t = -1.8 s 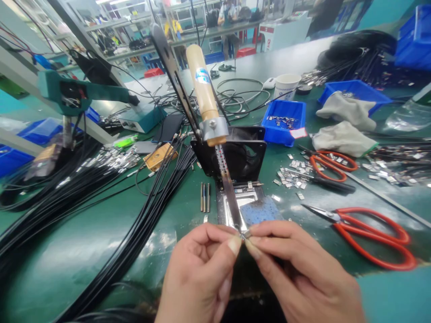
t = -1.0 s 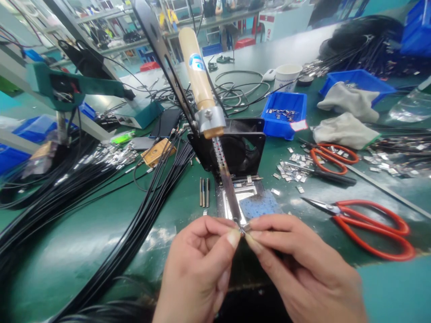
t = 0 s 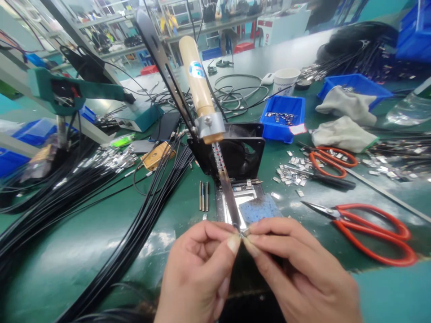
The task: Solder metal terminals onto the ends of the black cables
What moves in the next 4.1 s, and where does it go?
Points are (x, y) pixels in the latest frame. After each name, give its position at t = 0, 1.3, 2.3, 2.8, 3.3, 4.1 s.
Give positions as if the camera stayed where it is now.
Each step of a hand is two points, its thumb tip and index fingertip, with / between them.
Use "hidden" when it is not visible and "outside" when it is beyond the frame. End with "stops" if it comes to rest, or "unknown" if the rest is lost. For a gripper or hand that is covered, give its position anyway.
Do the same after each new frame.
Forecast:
black cable with metal terminal: (242, 235) (248, 263) outside outside (274, 310) hidden
blue square sponge: (261, 210) (261, 210) (261, 210) (261, 210) (261, 210) (258, 244)
left hand: (239, 233)/(233, 248) (247, 265)/(235, 282) outside unknown
right hand: (255, 245)/(247, 249) (264, 265)/(262, 270) outside outside (324, 255)/(334, 260) (276, 245)/(282, 257)

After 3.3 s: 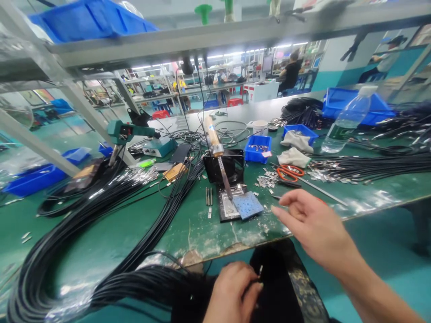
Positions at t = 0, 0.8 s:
blue square sponge: (247, 205) (245, 221)
left hand: (258, 284)/(259, 287) (225, 249)/(225, 244)
right hand: (272, 206)/(279, 211) (252, 209)/(258, 222)

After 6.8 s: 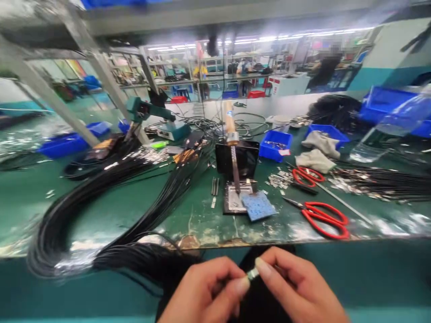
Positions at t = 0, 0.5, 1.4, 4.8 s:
black cable with metal terminal: (252, 275) (253, 273) (252, 270) (240, 208)
left hand: (254, 278)/(251, 300) (253, 288)/(245, 288) (244, 267)/(242, 295) (241, 202)/(235, 214)
right hand: (255, 268)/(257, 290) (258, 260)/(260, 282) (254, 257)/(259, 282) (250, 218)/(248, 214)

